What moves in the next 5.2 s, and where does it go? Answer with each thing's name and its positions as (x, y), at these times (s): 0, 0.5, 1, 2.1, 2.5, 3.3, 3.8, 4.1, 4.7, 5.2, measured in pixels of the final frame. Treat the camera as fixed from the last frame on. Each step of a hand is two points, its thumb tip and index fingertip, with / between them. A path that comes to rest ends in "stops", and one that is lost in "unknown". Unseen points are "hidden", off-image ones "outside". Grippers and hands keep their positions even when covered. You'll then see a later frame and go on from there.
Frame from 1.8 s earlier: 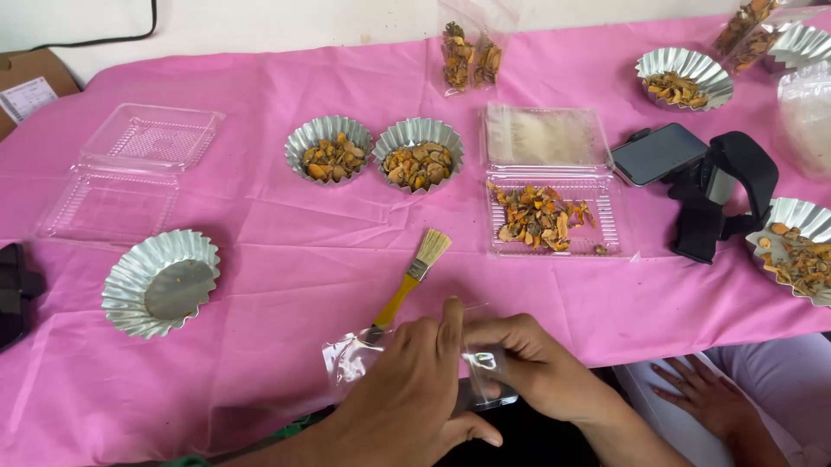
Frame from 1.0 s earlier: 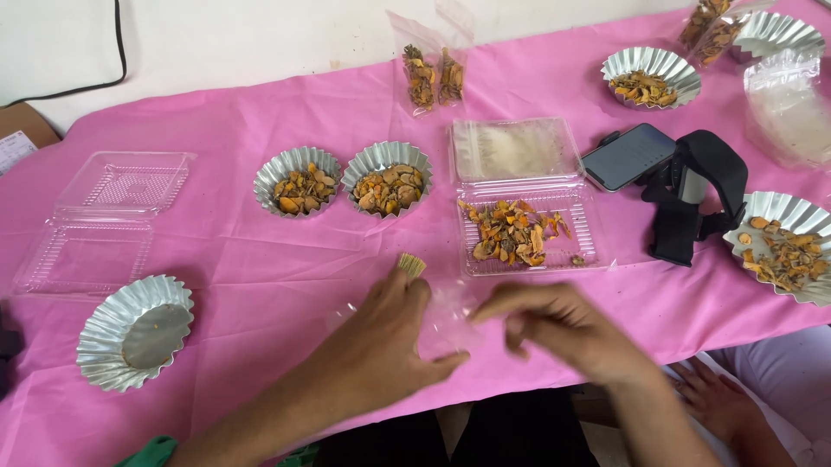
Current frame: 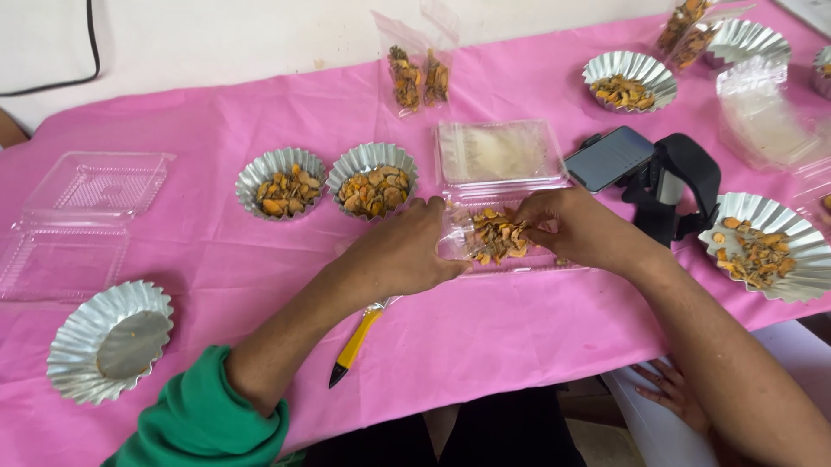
clear plastic zip bag: (448, 236) (488, 231) (477, 225) (492, 234) (492, 229) (457, 226) (481, 228) (475, 221) (467, 225) (447, 221)
bunch of dried orange slices: (499, 235) (530, 223) (511, 233) (523, 232) (518, 238) (494, 242) (509, 231) (500, 228) (503, 249) (484, 247)
left hand: (466, 271)/(438, 216) (500, 264)/(476, 209) (499, 246)/(470, 206) (503, 262)/(487, 217) (506, 257)/(479, 210) (466, 253)/(440, 211) (486, 255)/(464, 212) (489, 251)/(464, 210) (481, 248)/(451, 202) (453, 245)/(427, 204)
right hand: (523, 239)/(514, 226) (545, 217)/(523, 208) (511, 199)/(498, 191) (530, 230)/(521, 221) (505, 215)/(502, 195) (515, 252)/(492, 229) (513, 226)/(501, 208) (509, 211)/(501, 195) (491, 356)/(473, 343) (481, 270)/(461, 226)

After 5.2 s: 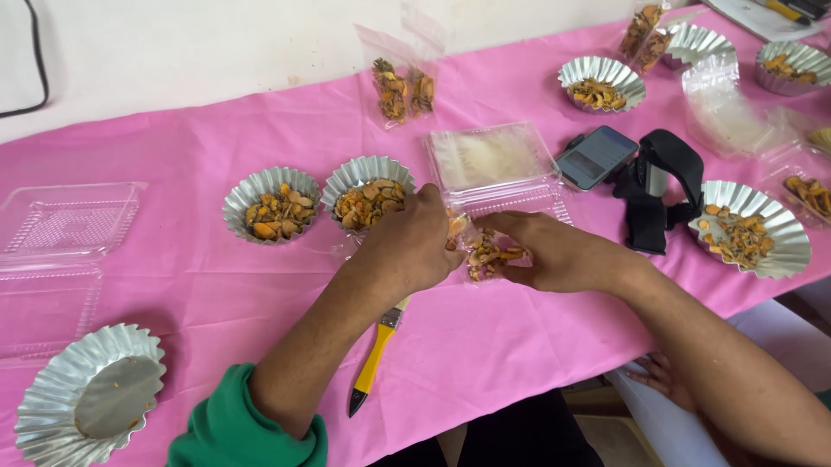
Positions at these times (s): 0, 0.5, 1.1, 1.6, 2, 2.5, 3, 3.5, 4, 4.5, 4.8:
clear plastic zip bag: (452, 231) (452, 234) (468, 231) (459, 202) (450, 231) (460, 236) (447, 201) (442, 228) (456, 235) (449, 243) (450, 248)
bunch of dried orange slices: (491, 254) (491, 252) (506, 240) (514, 253) (508, 248) (519, 241) (521, 251) (489, 257) (523, 253) (511, 255) (514, 252)
left hand: (461, 255)/(430, 216) (458, 253)/(431, 214) (475, 259)/(449, 217) (491, 230)/(456, 188) (474, 258)/(435, 201) (478, 261)/(447, 215) (474, 226)/(439, 202) (462, 261)/(429, 208) (473, 267)/(439, 215) (463, 267)/(427, 218) (461, 268)/(430, 223)
right hand: (492, 277)/(466, 236) (492, 272)/(473, 250) (499, 216)/(480, 198) (521, 177)/(503, 173) (516, 266)/(487, 228) (521, 230)/(512, 219) (508, 187)/(497, 181) (485, 250)/(474, 242) (495, 206)/(479, 189) (535, 248)/(497, 221) (536, 257)/(494, 245)

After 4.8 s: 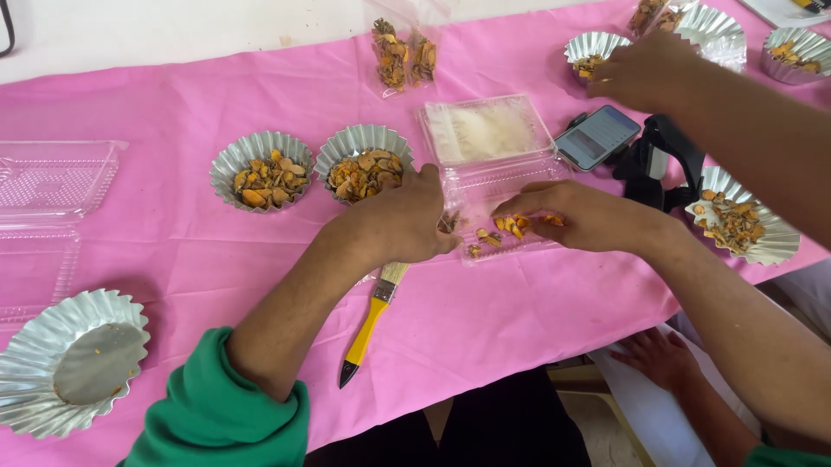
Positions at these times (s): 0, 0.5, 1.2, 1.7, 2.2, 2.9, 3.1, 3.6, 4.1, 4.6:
clear plastic zip bag: (447, 221) (449, 219) (454, 178) (441, 172) (442, 182) (447, 194) (448, 197) (450, 201) (457, 204) (443, 202)
bunch of dried orange slices: (512, 227) (500, 231) (460, 180) (442, 172) (442, 182) (518, 226) (514, 228) (504, 231) (460, 205) (445, 202)
left hand: (457, 241)/(427, 195) (458, 237)/(431, 191) (482, 209)/(445, 155) (467, 203)/(425, 160) (465, 213)/(426, 165) (465, 227)/(432, 172) (462, 226)/(432, 173) (461, 230)/(435, 176) (471, 232)/(447, 184) (450, 221)/(427, 176)
right hand: (533, 233)/(491, 219) (508, 227)/(493, 226) (509, 152)/(500, 149) (563, 218)/(552, 214) (565, 224)/(546, 208) (541, 219)/(531, 216) (530, 231)/(525, 209) (522, 228)/(517, 220) (516, 176)/(506, 162) (492, 243)/(467, 213)

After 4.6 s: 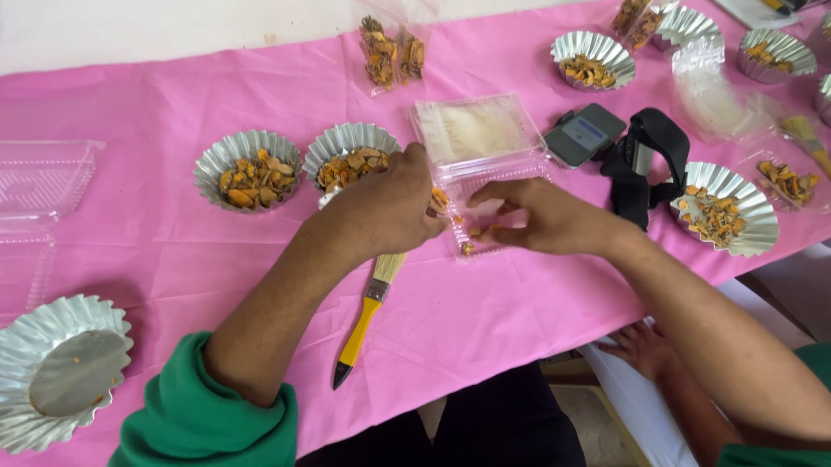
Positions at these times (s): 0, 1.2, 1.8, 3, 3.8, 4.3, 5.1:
clear plastic zip bag: (435, 201) (443, 208) (440, 163) (444, 206) (447, 220) (443, 202) (453, 184)
bunch of dried orange slices: (438, 201) (446, 210) (442, 164) (447, 206) (451, 221) (445, 202) (456, 181)
left hand: (442, 220)/(418, 175) (449, 230)/(427, 183) (458, 200)/(417, 138) (454, 235)/(421, 188) (452, 241)/(425, 190) (453, 233)/(415, 180) (477, 219)/(436, 152)
right hand: (485, 241)/(459, 211) (506, 171)/(496, 163) (509, 235)/(499, 210) (505, 184)/(497, 177) (503, 199)/(504, 191) (549, 241)/(559, 232) (485, 179)/(458, 172)

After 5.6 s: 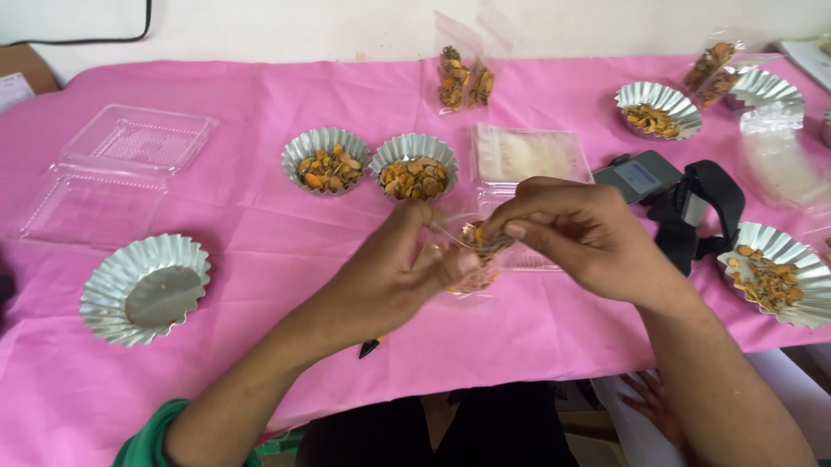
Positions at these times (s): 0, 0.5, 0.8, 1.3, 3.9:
clear plastic zip bag: (467, 257) (436, 300) (435, 310) (454, 343) (448, 448)
bunch of dried orange slices: (470, 259) (433, 314) (428, 325) (447, 371) hidden
left hand: (471, 259)/(461, 212) (435, 253)/(442, 266) (430, 259)/(439, 263) (442, 304)/(451, 297) unknown
right hand: (506, 233)/(485, 227) (466, 329)/(444, 310) (464, 324)/(429, 313) (479, 311)/(488, 263) (596, 152)/(636, 145)

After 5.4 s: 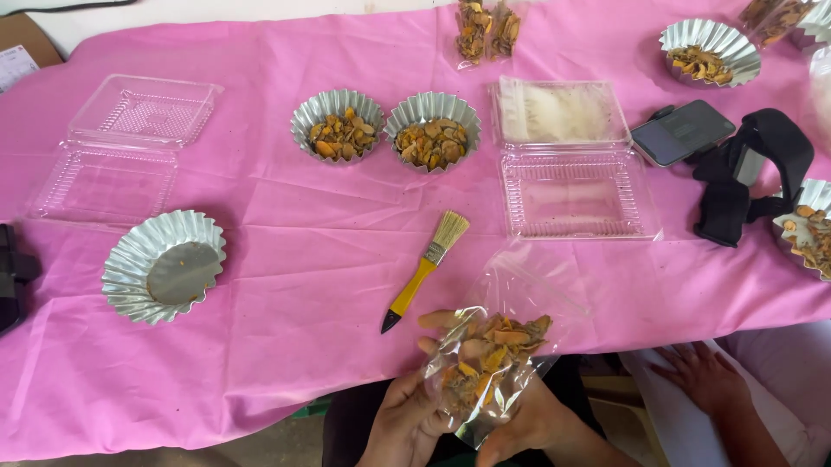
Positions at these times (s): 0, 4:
clear plastic zip bag: (496, 348) (497, 371)
bunch of dried orange slices: (491, 358) (469, 384)
left hand: (438, 381)/(464, 371) (408, 395)/(429, 393)
right hand: (487, 440)/(449, 340) (484, 420)/(455, 329)

